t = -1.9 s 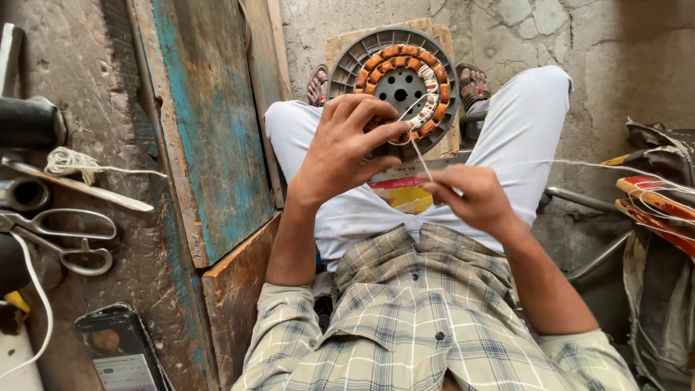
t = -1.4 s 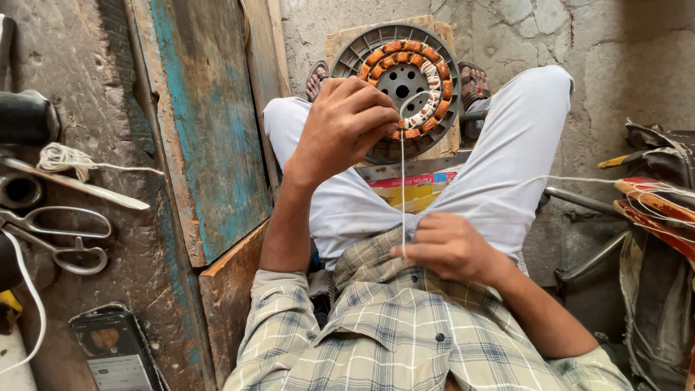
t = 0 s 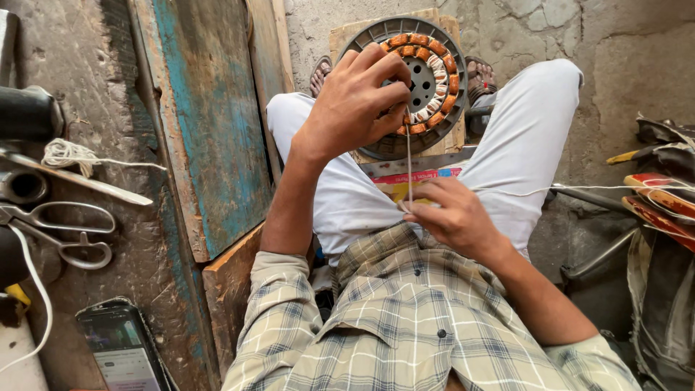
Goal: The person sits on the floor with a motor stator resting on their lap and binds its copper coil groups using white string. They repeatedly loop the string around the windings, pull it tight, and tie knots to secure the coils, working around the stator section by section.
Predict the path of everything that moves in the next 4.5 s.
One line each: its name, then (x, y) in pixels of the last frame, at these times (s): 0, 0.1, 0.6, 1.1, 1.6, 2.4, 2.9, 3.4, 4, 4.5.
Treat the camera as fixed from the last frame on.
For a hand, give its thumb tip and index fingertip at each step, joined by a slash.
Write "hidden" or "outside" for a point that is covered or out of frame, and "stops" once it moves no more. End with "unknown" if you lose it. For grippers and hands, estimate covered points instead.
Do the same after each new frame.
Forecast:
left hand: (404, 108)/(398, 101) (407, 108)/(399, 101) (407, 129)/(413, 118) (393, 127)/(403, 116) (400, 132)/(411, 119) (404, 139)/(402, 118) (406, 140)/(405, 117) (409, 142)/(409, 113) (407, 142)/(403, 118) (408, 141)/(408, 114)
right hand: (405, 221)/(405, 206) (394, 226)/(391, 213) (387, 229)/(388, 217) (388, 228)/(389, 216) (385, 235)/(384, 223) (397, 235)/(400, 219) (411, 258)/(415, 240) (409, 247)/(411, 230) (412, 245)/(416, 231) (410, 242)/(419, 232)

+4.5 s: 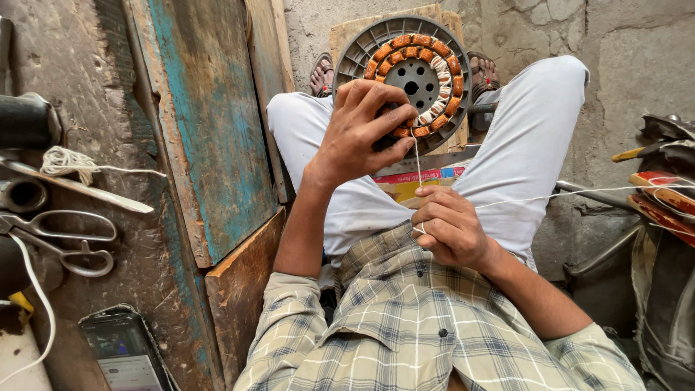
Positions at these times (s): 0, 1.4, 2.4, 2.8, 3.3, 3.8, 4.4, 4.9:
white binding string: (419, 169) (422, 170) (420, 166) (421, 162) (418, 164) (426, 165) (478, 193) (451, 158)
left hand: (411, 142)/(411, 115) (412, 144)/(412, 116) (413, 140)/(409, 109) (413, 142)/(407, 114) (414, 139)/(412, 110) (471, 249)/(491, 221) (437, 202)/(441, 195) (443, 201)/(433, 149)
right hand: (413, 245)/(423, 233) (419, 246)/(426, 238) (416, 250)/(421, 244) (417, 240)/(425, 235) (405, 247)/(421, 241) (478, 222)/(481, 216) (575, 181)/(565, 182) (573, 180)/(550, 146)

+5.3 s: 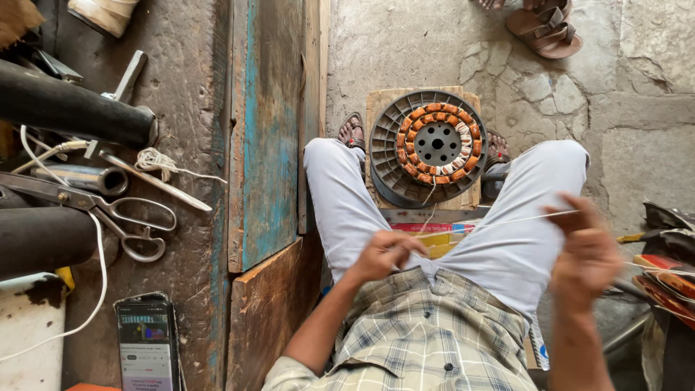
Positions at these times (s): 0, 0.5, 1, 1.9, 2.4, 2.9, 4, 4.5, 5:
white binding string: (456, 230) (474, 244) (453, 200) (382, 207) (418, 207) (369, 204) (370, 202) stops
left hand: (412, 245)/(422, 254) (448, 275)/(436, 221) (313, 197)/(313, 193) (359, 210)/(326, 185) (336, 210)/(350, 218) (447, 283)/(441, 238) (432, 227)/(428, 210) (432, 213)/(425, 211) (430, 200)/(424, 198)
right hand: (576, 229)/(569, 240) (443, 308)/(438, 243) (683, 232)/(666, 201) (570, 230)/(552, 235) (617, 224)/(579, 202) (477, 274)/(454, 235) (449, 226)/(452, 215) (451, 220)/(457, 211) (465, 202)/(468, 200)

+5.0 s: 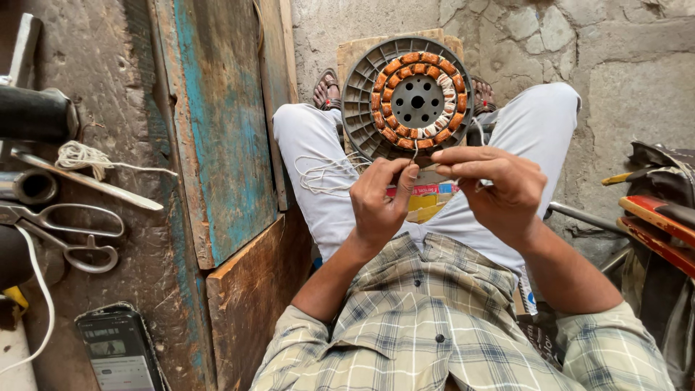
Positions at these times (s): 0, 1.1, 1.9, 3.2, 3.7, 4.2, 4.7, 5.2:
white binding string: (345, 171) (347, 173) (346, 173) (341, 173) (328, 173) stops
left hand: (414, 166)/(408, 164) (430, 175)/(424, 168) (437, 176)/(428, 169) (424, 167)/(412, 162) (421, 148)/(415, 133) (415, 152)/(405, 130) (419, 147)/(415, 138) (404, 153)/(400, 152)
right hand: (451, 166)/(454, 164) (431, 99)/(438, 88) (418, 95)/(416, 86) (416, 104)/(410, 97) (416, 102)/(415, 84) (419, 103)/(420, 88) (421, 111)/(418, 96) (423, 105)/(418, 83)

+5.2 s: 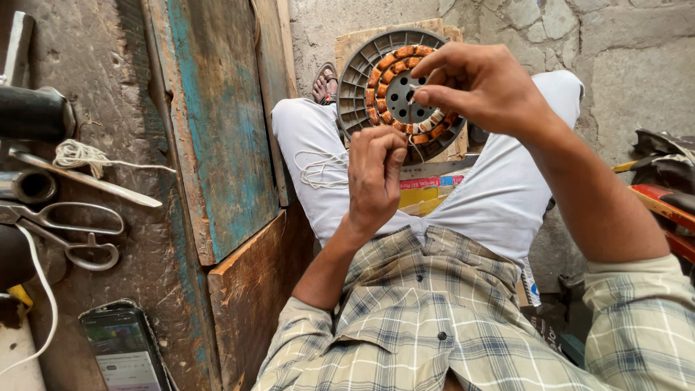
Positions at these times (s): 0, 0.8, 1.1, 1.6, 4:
white binding string: (329, 167) (407, 182) (374, 169) (430, 172) (456, 145)
left hand: (404, 146)/(400, 145) (434, 230)/(448, 207) (415, 223)/(417, 209) (436, 207)/(437, 191) (417, 111)/(428, 105)
right hand: (423, 97)/(417, 74) (398, 298)/(382, 280) (475, 211)/(473, 195) (445, 238)/(441, 228) (534, 160)/(577, 112)

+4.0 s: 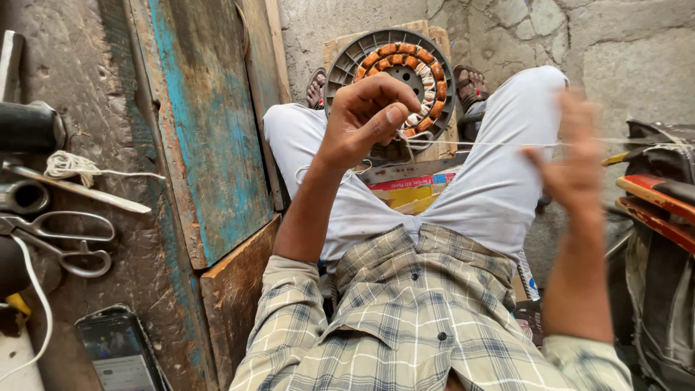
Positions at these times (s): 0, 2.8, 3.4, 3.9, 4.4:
white binding string: (445, 142) (432, 134) (406, 178) (452, 169) (413, 127)
left hand: (401, 111)/(412, 104) (266, 175)/(307, 171) (427, 93)/(411, 79) (443, 118)/(410, 100) (436, 83)/(423, 63)
right hand: (525, 155)/(564, 105) (567, 145)/(614, 106) (442, 284)/(435, 279) (473, 162)/(484, 145) (412, 137)/(415, 128)

